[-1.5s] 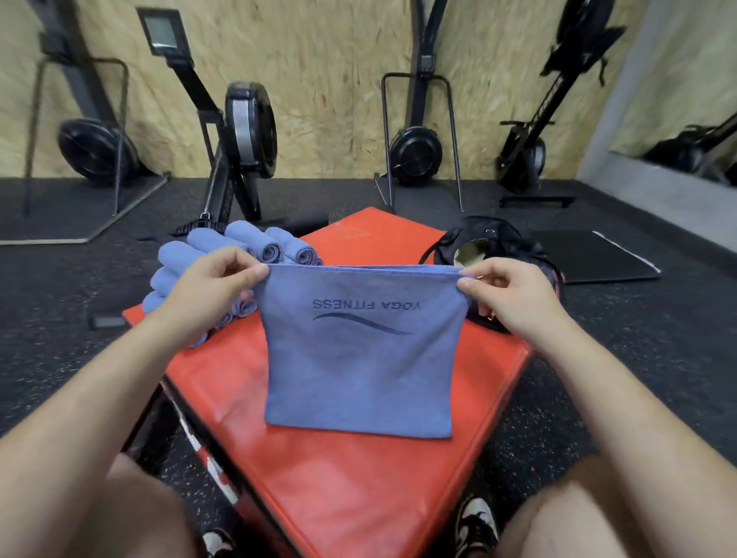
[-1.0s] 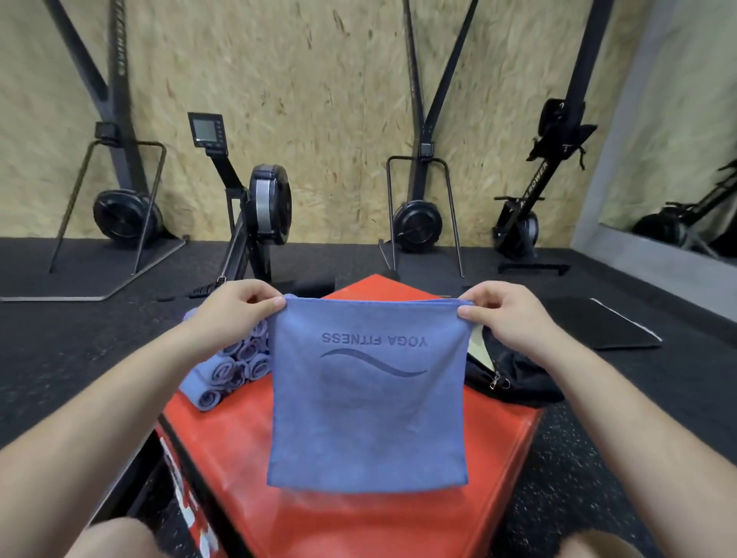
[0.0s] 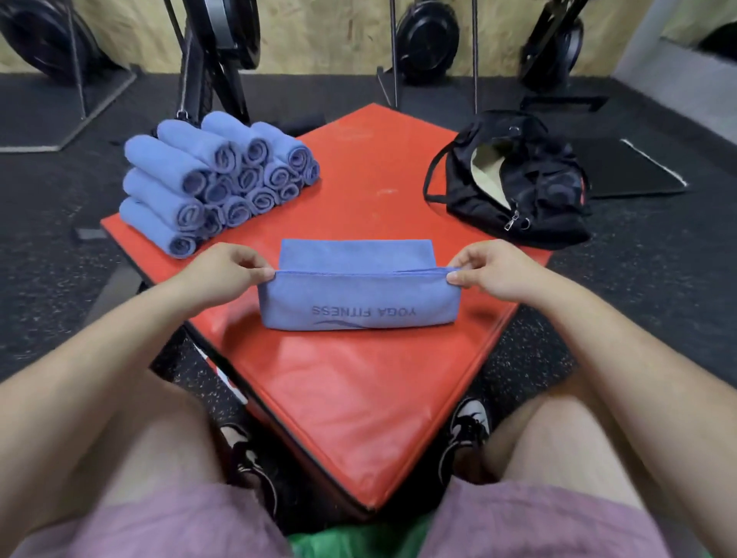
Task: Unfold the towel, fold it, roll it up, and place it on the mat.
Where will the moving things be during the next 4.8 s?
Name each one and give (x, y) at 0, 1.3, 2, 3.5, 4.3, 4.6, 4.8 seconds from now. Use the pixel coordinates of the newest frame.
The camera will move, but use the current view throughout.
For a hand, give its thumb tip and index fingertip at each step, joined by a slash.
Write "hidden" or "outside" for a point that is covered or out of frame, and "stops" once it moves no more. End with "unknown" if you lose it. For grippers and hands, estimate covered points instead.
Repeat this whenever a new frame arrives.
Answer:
blue Yoga Fitness towel: (359, 288) (353, 262) (364, 260) stops
left hand: (272, 275)/(269, 280) (351, 246)/(360, 246) (334, 279)/(335, 269) (329, 287)/(336, 286) (333, 286)/(339, 280) (331, 281)/(340, 281) (337, 290)/(339, 275)
right hand: (451, 282)/(452, 277) (349, 275)/(346, 272) (376, 281)/(374, 278) (409, 289)/(400, 292) (409, 290)/(402, 284) (407, 287)/(404, 285) (409, 295)/(404, 282)

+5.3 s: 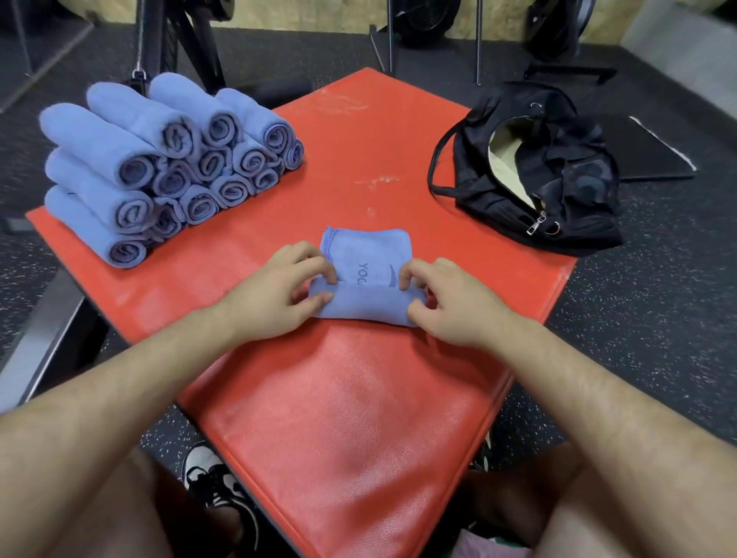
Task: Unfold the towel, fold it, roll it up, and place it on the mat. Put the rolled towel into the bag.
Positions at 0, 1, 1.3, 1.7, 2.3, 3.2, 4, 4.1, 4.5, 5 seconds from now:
blue Yoga Fitness towel: (367, 283) (368, 295) (369, 286) (367, 311) (362, 297) (224, 219) (253, 243) stops
black duffel bag: (536, 168) (536, 168) (536, 168) (536, 168) (536, 168) (536, 168) (536, 168) (536, 168) (544, 166) (481, 189)
left hand: (326, 295)/(332, 286) (339, 288)/(336, 280) (346, 301)/(343, 273) (346, 311)/(353, 284) (362, 321)/(366, 272) (215, 249)/(215, 206) (478, 197)/(476, 174) (524, 196)/(526, 175) (519, 209)/(510, 208) (445, 246)/(440, 242)
right hand: (417, 307)/(404, 289) (413, 291)/(397, 288) (394, 316)/(394, 274) (398, 306)/(402, 302) (383, 314)/(373, 275) (264, 234)/(245, 199) (502, 205)/(504, 188) (541, 208)/(547, 193) (538, 217)/(537, 205) (460, 251)/(464, 231)

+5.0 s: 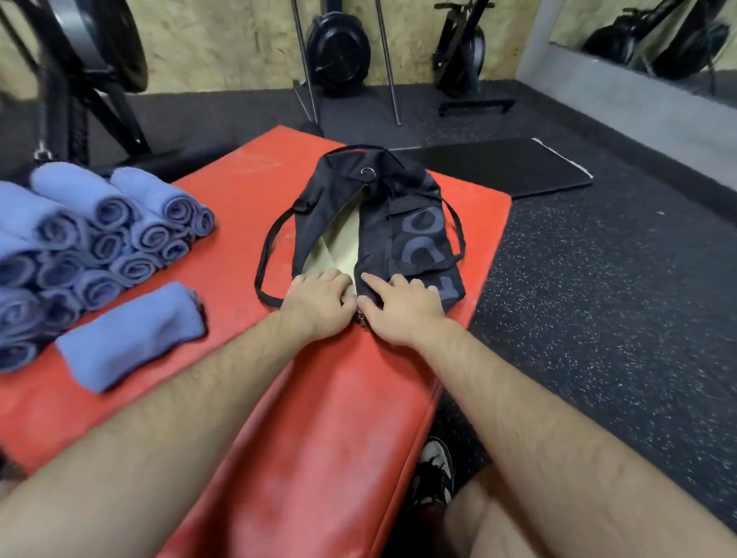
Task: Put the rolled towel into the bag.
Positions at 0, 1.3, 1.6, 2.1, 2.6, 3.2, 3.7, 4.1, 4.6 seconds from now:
blue Yoga Fitness towel: (132, 335) (132, 335) (132, 335) (132, 335) (132, 335) (132, 335) (138, 331) (132, 332) (184, 288)
black duffel bag: (374, 234) (333, 281) (339, 272) (329, 273) (325, 283) (323, 289) (328, 278) stops
left hand: (350, 292)/(348, 287) (270, 245)/(236, 209) (233, 231)/(236, 181) (239, 249)/(243, 199) (308, 278)/(303, 251) (293, 300)/(296, 281) (109, 350)/(110, 317) (108, 368)/(102, 319) (127, 324)/(134, 278)
right hand: (361, 297)/(366, 275) (398, 225)/(407, 201) (435, 225)/(410, 181) (428, 254)/(417, 211) (352, 252)/(344, 225) (307, 283)/(306, 253) (152, 335)/(140, 310) (140, 342)/(119, 305) (190, 314)/(162, 258)

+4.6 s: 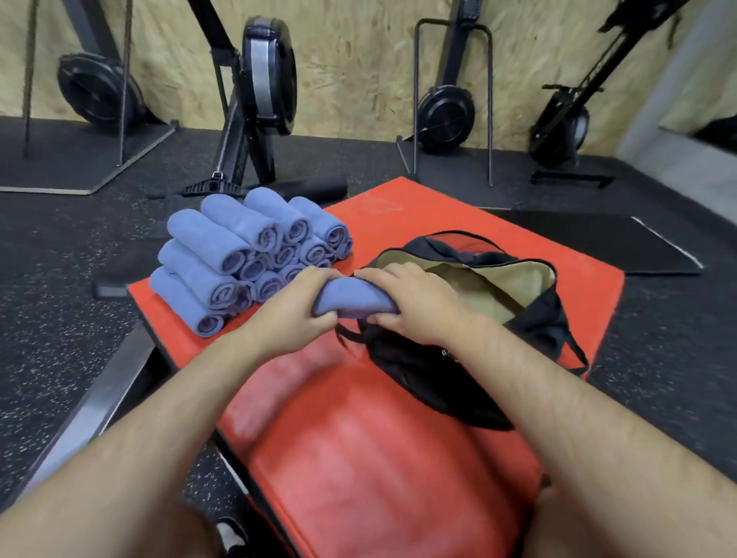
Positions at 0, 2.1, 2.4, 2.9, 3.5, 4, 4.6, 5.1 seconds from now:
blue Yoga Fitness towel: (355, 298) (452, 278) (476, 284) (476, 284) (476, 284) hidden hidden hidden
rolled blue towel: (276, 214) (276, 214) (276, 214) (288, 205) (308, 200) (449, 280) (461, 294) (459, 284)
left hand: (332, 316)/(343, 283) (438, 279)/(435, 276) (392, 244)/(392, 235) (286, 206)/(291, 196) (292, 216)/(305, 179) (432, 297)/(439, 260) (431, 303)/(441, 279) (429, 306)/(435, 296)
right hand: (373, 320)/(360, 272) (480, 282)/(477, 277) (417, 259)/(416, 249) (297, 216)/(300, 205) (320, 211)/(321, 200) (467, 297)/(467, 269) (477, 307)/(482, 288) (478, 306)/(472, 294)

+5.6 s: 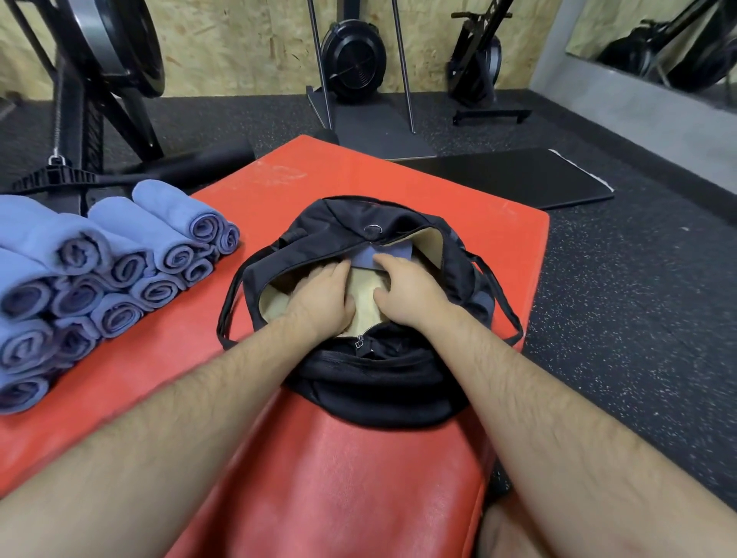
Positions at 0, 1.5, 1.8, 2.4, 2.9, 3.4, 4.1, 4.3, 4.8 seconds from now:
rolled blue towel: (40, 235) (130, 226) (327, 281) (365, 283) (371, 293) (369, 265) (371, 273) stops
rolled blue towel: (14, 284) (14, 284) (14, 284) (14, 284) (14, 284) (14, 284) (14, 284) (14, 284) (21, 265)
left hand: (350, 295)/(345, 264) (64, 261)/(66, 191) (260, 303)/(271, 276) (335, 302)/(336, 264) (346, 298)/(353, 267) (345, 272)/(345, 255) (291, 291)/(294, 262) (193, 285)/(196, 261) outside
right hand: (382, 290)/(379, 262) (145, 244)/(117, 208) (355, 308)/(342, 261) (397, 296)/(386, 268) (394, 307)/(390, 279) (404, 278)/(395, 257) (318, 277)/(320, 243) (218, 289)/(220, 260) outside/(13, 283)

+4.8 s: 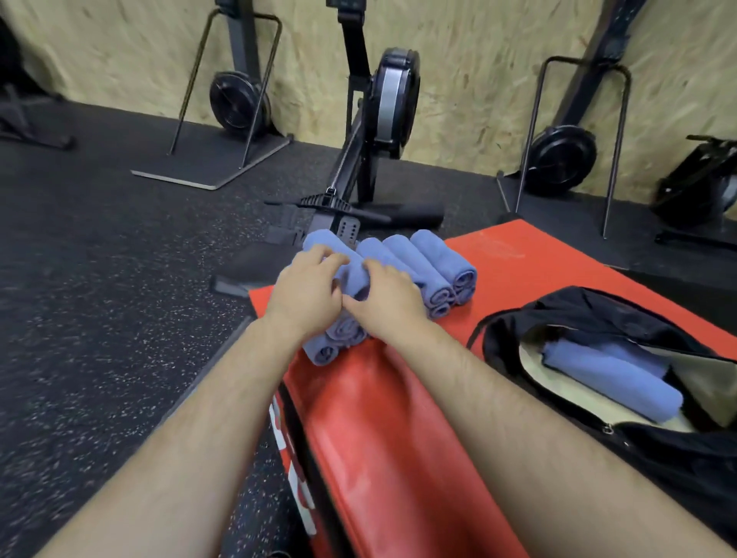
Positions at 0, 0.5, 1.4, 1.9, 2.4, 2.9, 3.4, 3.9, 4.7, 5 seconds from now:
rolled blue towel: (339, 262) (423, 282) (585, 402) (599, 400) (609, 402) (621, 409) stops
rolled blue towel: (328, 319) (328, 319) (328, 319) (328, 319) (328, 319) (328, 319) (328, 319) (328, 319) (321, 283) (322, 289)
left hand: (332, 284)/(341, 264) (392, 301)/(405, 257) (586, 406)/(571, 380) (581, 403)/(565, 373) (591, 392)/(580, 368) (543, 345)/(548, 332) (579, 357)/(593, 316) (500, 321)/(500, 289) (335, 290)/(339, 287) (318, 315)/(339, 282)
right hand: (341, 293)/(362, 278) (471, 312)/(467, 276) (632, 435)/(637, 418) (656, 437)/(657, 409) (651, 420)/(661, 399) outside (733, 404)/outside (515, 324)/(521, 283) (344, 312)/(341, 298) (337, 314)/(347, 290)

